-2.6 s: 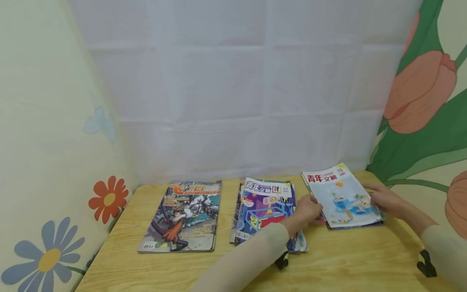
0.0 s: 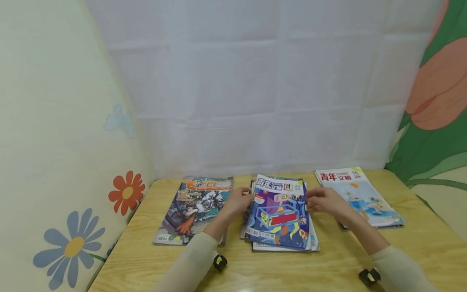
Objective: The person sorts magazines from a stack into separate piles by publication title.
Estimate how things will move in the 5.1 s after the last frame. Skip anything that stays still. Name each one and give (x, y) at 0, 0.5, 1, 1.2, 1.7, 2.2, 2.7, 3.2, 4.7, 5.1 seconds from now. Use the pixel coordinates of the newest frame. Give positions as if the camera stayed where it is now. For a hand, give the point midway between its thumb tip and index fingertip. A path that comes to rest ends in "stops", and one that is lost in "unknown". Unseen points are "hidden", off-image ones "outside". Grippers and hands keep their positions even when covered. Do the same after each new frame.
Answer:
purple illustrated magazine: (278, 212) (278, 212) (280, 211) (280, 210) (282, 207) (289, 192) (298, 187) (318, 187) (358, 189) (359, 192)
left hand: (236, 191) (239, 195) (241, 194) (243, 194) (246, 193) (252, 181) (256, 178) (274, 179) (318, 193) (321, 193)
right hand: (291, 196) (289, 200) (289, 201) (290, 200) (294, 199) (295, 184) (307, 182) (328, 184) (363, 178) (360, 183)

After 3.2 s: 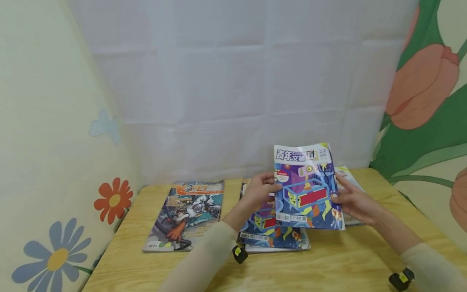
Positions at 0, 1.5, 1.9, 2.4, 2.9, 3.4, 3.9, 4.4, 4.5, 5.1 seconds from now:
purple illustrated magazine: (307, 187) (345, 187) (346, 190) (346, 191) (346, 194) stops
left hand: (265, 180) (308, 192) (311, 192) (310, 195) (309, 197) (300, 192) (287, 189) (262, 189) (258, 190) (236, 197)
right hand: (316, 183) (349, 177) (347, 181) (348, 182) (350, 184) (343, 180) (320, 181) (295, 193) (291, 196) (283, 204)

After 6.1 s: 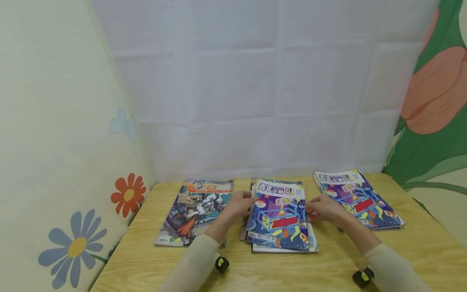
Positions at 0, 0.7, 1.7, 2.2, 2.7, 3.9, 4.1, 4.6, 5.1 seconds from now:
purple illustrated magazine: (279, 215) (274, 214) (277, 197) (279, 193) (289, 192) (337, 192) (344, 194) (357, 195) (359, 196)
left hand: (238, 195) (236, 201) (244, 182) (240, 181) (249, 183) (290, 182) (299, 185) (312, 190) (314, 194)
right hand: (290, 207) (288, 205) (281, 199) (289, 189) (301, 189) (345, 190) (350, 189) (361, 187) (362, 188)

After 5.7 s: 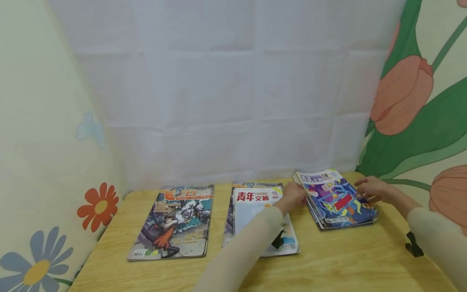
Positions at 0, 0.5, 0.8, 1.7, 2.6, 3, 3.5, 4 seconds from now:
left hand: (290, 194) (278, 188) (267, 189) (237, 204) (222, 204) (219, 206) (228, 211) (228, 212)
right hand: (340, 187) (332, 186) (315, 190) (273, 203) (275, 212) stops

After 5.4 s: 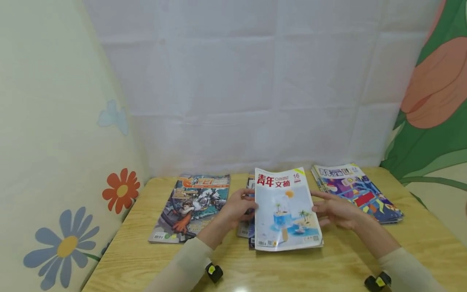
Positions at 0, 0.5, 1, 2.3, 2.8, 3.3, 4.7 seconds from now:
white magazine with blue popsicle cover: (287, 208) (299, 205) (318, 202) (355, 188) (354, 190) stops
left hand: (243, 197) (254, 194) (273, 189) (310, 183) (310, 185) (306, 184) (256, 187)
right hand: (295, 197) (306, 195) (323, 191) (355, 177) (355, 178) (365, 178) (303, 184)

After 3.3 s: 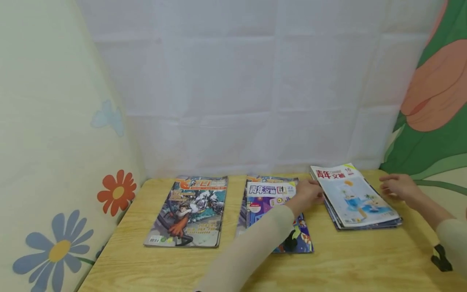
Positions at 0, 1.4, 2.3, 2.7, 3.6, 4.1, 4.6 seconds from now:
purple illustrated magazine: (274, 211) (274, 211) (274, 211) (274, 211) (282, 215) (279, 209) (282, 200)
left hand: (304, 186) (254, 189) (230, 192) (231, 195) (241, 198) (240, 193) (236, 187)
right hand: (365, 180) (302, 186) (289, 193) (291, 200) (287, 207) (287, 202) (287, 188)

